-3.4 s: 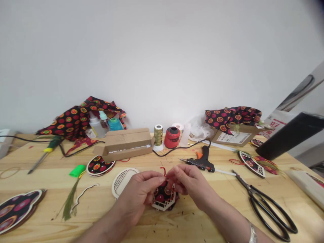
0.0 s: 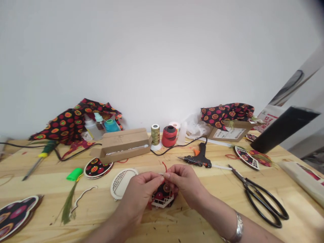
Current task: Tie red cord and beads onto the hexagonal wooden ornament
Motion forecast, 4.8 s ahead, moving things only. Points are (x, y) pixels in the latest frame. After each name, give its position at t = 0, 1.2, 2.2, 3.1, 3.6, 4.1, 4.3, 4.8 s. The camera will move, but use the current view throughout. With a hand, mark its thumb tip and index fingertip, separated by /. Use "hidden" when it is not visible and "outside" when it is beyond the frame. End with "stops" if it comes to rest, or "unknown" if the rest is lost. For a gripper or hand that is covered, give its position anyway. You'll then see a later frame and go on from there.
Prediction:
left hand: (165, 175)/(166, 182) (164, 174)/(166, 183) (167, 178)/(167, 186) (159, 178)/(159, 166) (167, 176)/(169, 176) (167, 179)/(170, 181) (167, 179)/(170, 182) (163, 175)/(163, 179)
right hand: (164, 173)/(167, 178) (164, 175)/(167, 177) (171, 170)/(171, 174) (168, 170)/(173, 175) (166, 173)/(170, 177) (166, 174)/(169, 178) (165, 174)/(169, 178) (165, 170)/(164, 176)

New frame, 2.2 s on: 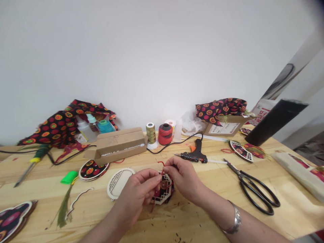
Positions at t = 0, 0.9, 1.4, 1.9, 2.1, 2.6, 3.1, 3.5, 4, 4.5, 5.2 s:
red cord: (163, 171) (163, 167) (162, 170) (161, 171) (161, 171) (158, 169) (155, 168) (155, 167) (159, 168) (164, 170) (162, 169)
left hand: (162, 176)/(162, 183) (154, 176)/(154, 164) (162, 174)/(164, 173) (162, 176)/(165, 178) (162, 177)/(166, 179) (158, 172)/(159, 177) (156, 169)/(155, 170) (154, 169)/(153, 173) (159, 171)/(161, 173) (161, 173)/(164, 176) (159, 173)/(162, 176)
right hand: (166, 167)/(166, 172) (162, 168)/(168, 172) (161, 170)/(165, 174) (160, 171)/(165, 175) (159, 171)/(164, 175) (160, 167)/(160, 173) (162, 175)/(161, 181) (157, 203)/(155, 202) (158, 170)/(160, 170) (161, 166)/(167, 171) (159, 172)/(162, 175)

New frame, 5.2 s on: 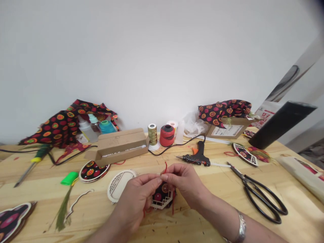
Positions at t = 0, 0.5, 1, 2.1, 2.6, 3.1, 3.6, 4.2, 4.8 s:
red cord: (164, 172) (165, 174) (168, 175) (164, 175) (165, 174) (164, 175) (159, 173) (156, 171) (165, 177)
left hand: (162, 176)/(164, 179) (162, 175)/(164, 182) (168, 185)/(169, 192) (163, 178)/(168, 175) (165, 179)/(166, 180) (165, 181)/(166, 185) (158, 174)/(159, 176) (157, 172)/(155, 176) (167, 180)/(168, 185)
right hand: (161, 176)/(165, 178) (166, 171)/(169, 175) (168, 168)/(172, 173) (161, 175)/(167, 178) (161, 175)/(167, 178) (160, 177)/(166, 180) (163, 173)/(163, 180) (160, 205)/(158, 205) (164, 171)/(166, 177)

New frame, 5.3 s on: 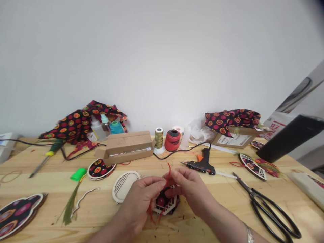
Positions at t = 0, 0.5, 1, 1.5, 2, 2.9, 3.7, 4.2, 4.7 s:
red cord: (169, 178) (175, 184) (168, 177) (169, 178) (170, 180) (170, 178) (171, 177) (170, 180) (168, 180)
left hand: (169, 181)/(170, 184) (175, 188)/(177, 195) (166, 180)/(167, 184) (169, 183)/(169, 190) (168, 179)/(166, 186) (166, 188)/(169, 193) (168, 185)/(173, 186) (171, 186)/(171, 191) (169, 185)/(166, 192)
right hand: (172, 171)/(167, 179) (177, 167)/(177, 178) (174, 169)/(166, 173) (166, 179)/(171, 184) (172, 177)/(174, 182) (171, 176)/(175, 180) (169, 181)/(173, 184) (168, 184)/(173, 186) (169, 178)/(170, 185)

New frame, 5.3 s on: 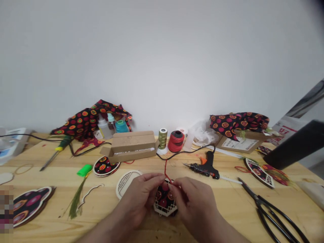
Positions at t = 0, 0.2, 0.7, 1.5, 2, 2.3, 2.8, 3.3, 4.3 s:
red cord: (166, 175) (166, 176) (167, 177) (175, 181) (175, 181) (170, 179) (171, 177) (173, 178) (167, 176)
left hand: (167, 177)/(168, 180) (168, 177)/(169, 182) (169, 180)/(167, 186) (175, 184)/(177, 188) (176, 185)/(178, 190) (174, 181)/(177, 183) (173, 181)/(175, 187) (172, 180)/(173, 193) (169, 176)/(170, 177)
right hand: (173, 188)/(172, 190) (170, 197)/(167, 194) (176, 185)/(173, 190) (174, 176)/(177, 186) (174, 175)/(176, 185) (171, 179)/(170, 185) (171, 178)/(172, 182) (173, 178)/(176, 184) (172, 186)/(169, 198)

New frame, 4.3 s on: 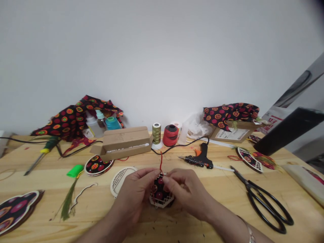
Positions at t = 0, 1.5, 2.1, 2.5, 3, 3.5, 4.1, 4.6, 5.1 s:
red cord: (161, 170) (170, 172) stops
left hand: (163, 170)/(164, 170) (167, 175)/(169, 175) (164, 174)/(168, 175) (165, 175)/(167, 179) (161, 183)/(164, 185) (164, 177)/(167, 178) (163, 171)/(163, 177) (166, 173)/(167, 177) (172, 184)/(174, 192)
right hand: (166, 179)/(164, 191) (172, 168)/(173, 173) (172, 168)/(173, 173) (171, 168)/(173, 173) (172, 166)/(174, 173) stops

